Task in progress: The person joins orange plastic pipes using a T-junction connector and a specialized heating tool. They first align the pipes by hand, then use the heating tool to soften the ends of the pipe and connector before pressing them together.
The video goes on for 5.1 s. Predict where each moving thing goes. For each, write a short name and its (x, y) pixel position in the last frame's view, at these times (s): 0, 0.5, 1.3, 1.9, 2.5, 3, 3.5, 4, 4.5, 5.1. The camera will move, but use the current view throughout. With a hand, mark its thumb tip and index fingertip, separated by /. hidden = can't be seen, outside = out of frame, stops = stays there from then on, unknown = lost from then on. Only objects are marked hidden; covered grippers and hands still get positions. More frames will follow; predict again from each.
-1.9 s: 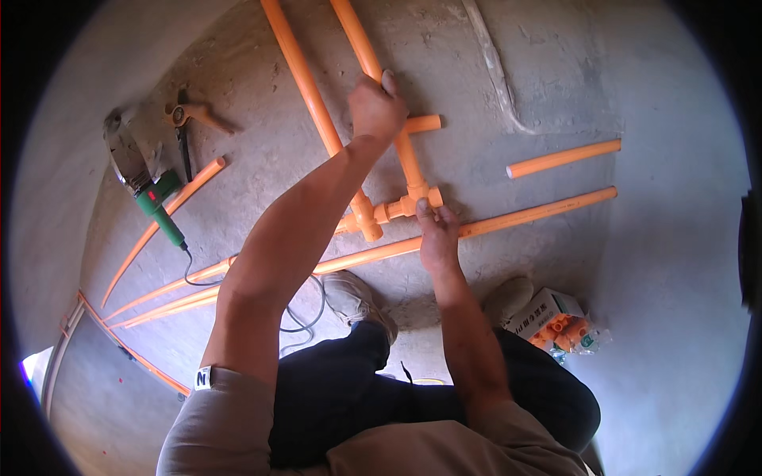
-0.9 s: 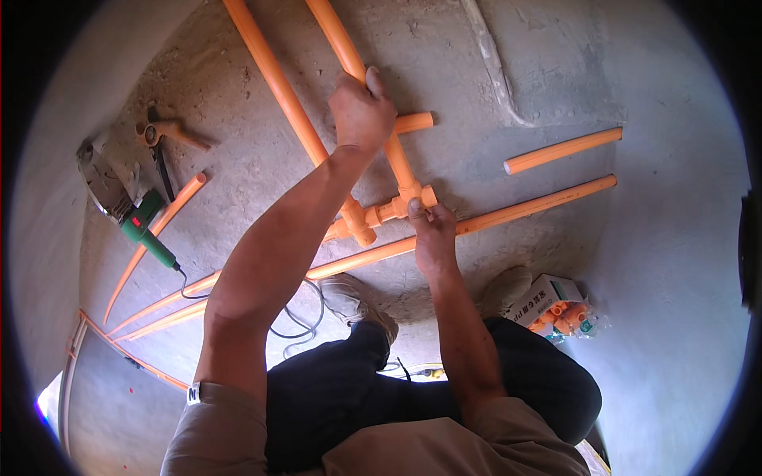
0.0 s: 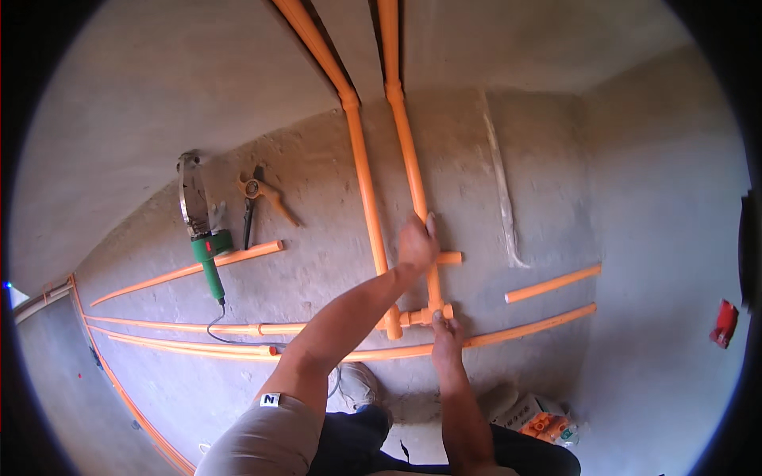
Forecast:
orange pipe assembly with T-junctions: (435, 311) (441, 301) (439, 291) (442, 289) (439, 293) (438, 298) (436, 302) (435, 302) (440, 301) (443, 303)
left hand: (432, 212)/(422, 223) (433, 296)/(427, 276) (456, 427)/(446, 405) (459, 418)/(450, 400) (454, 421)/(439, 404) (411, 300)/(395, 290) (404, 292)/(382, 294) (404, 295)/(384, 303) (427, 316)/(425, 296) (430, 313)/(424, 300)
right hand: (435, 309)/(431, 314) (436, 297)/(431, 297) (440, 286)/(435, 283) (443, 285)/(438, 282) (440, 286)/(434, 286) (438, 291)/(429, 292) (437, 294)/(431, 295) (438, 295)/(430, 296) (440, 295)/(432, 296) (464, 259)/(464, 248)

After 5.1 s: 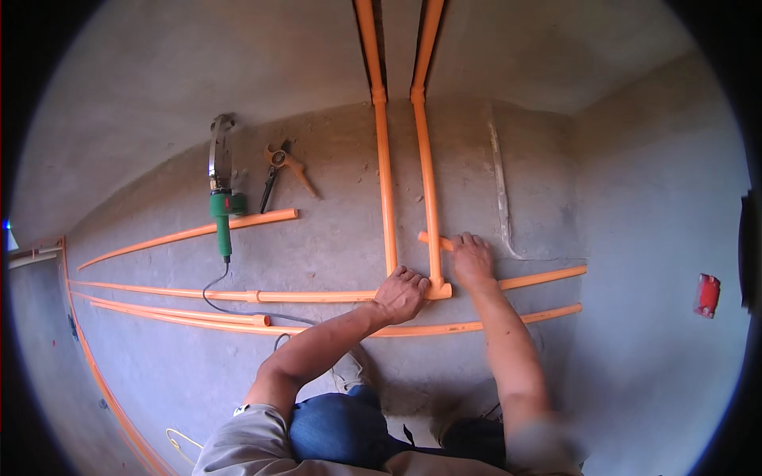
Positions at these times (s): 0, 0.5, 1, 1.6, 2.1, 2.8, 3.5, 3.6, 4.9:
short orange pipe offcut: (442, 242) (447, 259) stops
left hand: (424, 298)/(419, 285) (426, 297)/(424, 281) (405, 298)/(400, 271) (375, 299)/(372, 282) (379, 299)/(377, 279) (397, 264)/(379, 255) (393, 302)/(380, 275) (392, 303)/(379, 275) (410, 299)/(414, 275)
right hand: (457, 252)/(459, 243) (447, 299)/(452, 311) (434, 281)/(424, 294) stops

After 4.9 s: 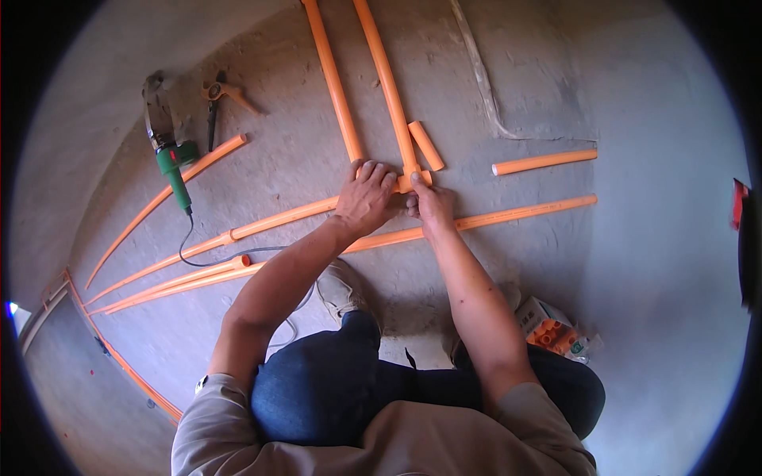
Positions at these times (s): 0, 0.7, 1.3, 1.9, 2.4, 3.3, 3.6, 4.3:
orange pipe assembly with T-junctions: (412, 178) (414, 181) (415, 197) (415, 197) (415, 197) (415, 197) (415, 197) (413, 183)
left hand: (395, 199)/(394, 171) (398, 194)/(395, 174) (409, 231)/(411, 205) (507, 369)/(523, 320) (517, 350)/(499, 316) (485, 361)/(505, 353) (488, 351)/(502, 337) (384, 208)/(370, 171)
right hand: (413, 171)/(412, 189) (414, 167)/(413, 186) (478, 149)/(457, 159) (630, 114)/(629, 101) (612, 101)/(604, 92) (619, 120)/(610, 107) (611, 114)/(599, 106) (434, 152)/(448, 147)

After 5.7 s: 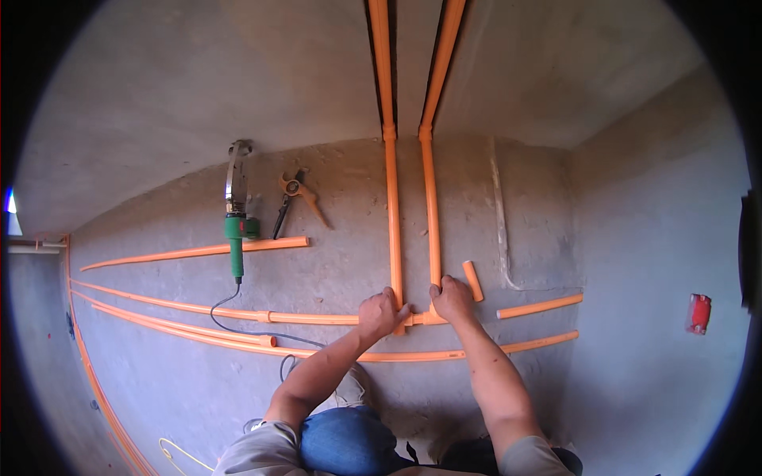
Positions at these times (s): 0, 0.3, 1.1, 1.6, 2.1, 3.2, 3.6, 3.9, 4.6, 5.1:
left hand: (408, 302)/(388, 297) (404, 280)/(388, 278) (404, 277)/(389, 276) (398, 307)/(381, 289) (399, 329)/(387, 295) (396, 323)/(388, 290) (472, 419)/(482, 395) (505, 469)/(497, 442) (512, 438)/(501, 433) (483, 458)/(503, 453)
right hand: (432, 283)/(444, 286) (430, 287)/(442, 290) (430, 286)/(441, 286) (450, 286)/(457, 293) (436, 306)/(429, 321) (455, 296)/(446, 310) (594, 292)/(592, 298) (651, 340)/(649, 347) (632, 321)/(635, 322) (631, 325)/(635, 313)

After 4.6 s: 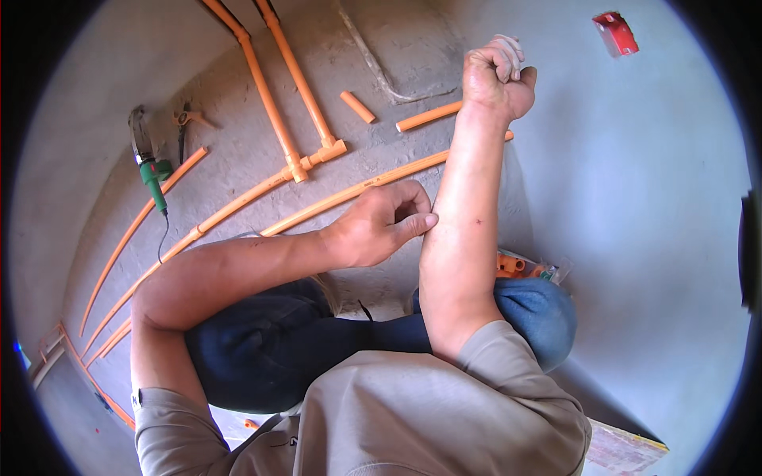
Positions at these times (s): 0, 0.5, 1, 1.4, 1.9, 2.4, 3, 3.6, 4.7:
left hand: (435, 218)/(422, 219) (416, 261)/(437, 245) (427, 235)/(430, 221) (432, 238)/(439, 228) (410, 207)/(403, 206) (432, 228)/(415, 224) (431, 233)/(433, 225) (415, 241)/(415, 236) (392, 173)/(391, 187)
right hand: (534, 62)/(523, 46) (543, 74)/(527, 47) (533, 74)/(515, 46) (524, 73)/(505, 49) (522, 75)/(501, 52) (516, 73)/(492, 50) (526, 80)/(504, 55) (524, 81)/(503, 59) (518, 83)/(500, 61)

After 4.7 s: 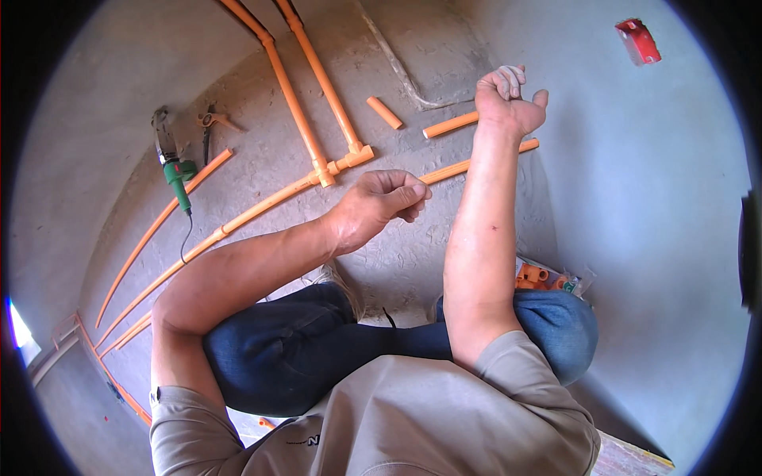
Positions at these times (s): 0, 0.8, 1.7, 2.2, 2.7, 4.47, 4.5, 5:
left hand: (422, 181)/(420, 195) (502, 236)/(521, 213) (308, 191)/(301, 203) (339, 185)/(354, 197) (336, 184)/(353, 193) (334, 234)/(333, 228) (335, 234)/(333, 228) (352, 266)/(348, 259)
right hand: (544, 91)/(527, 68) (503, 87)/(475, 69) (431, 118)/(431, 128) (371, 152)/(378, 173) (370, 152)/(376, 171) (405, 148)/(406, 144) (405, 147)/(407, 144) (412, 107)/(413, 100)

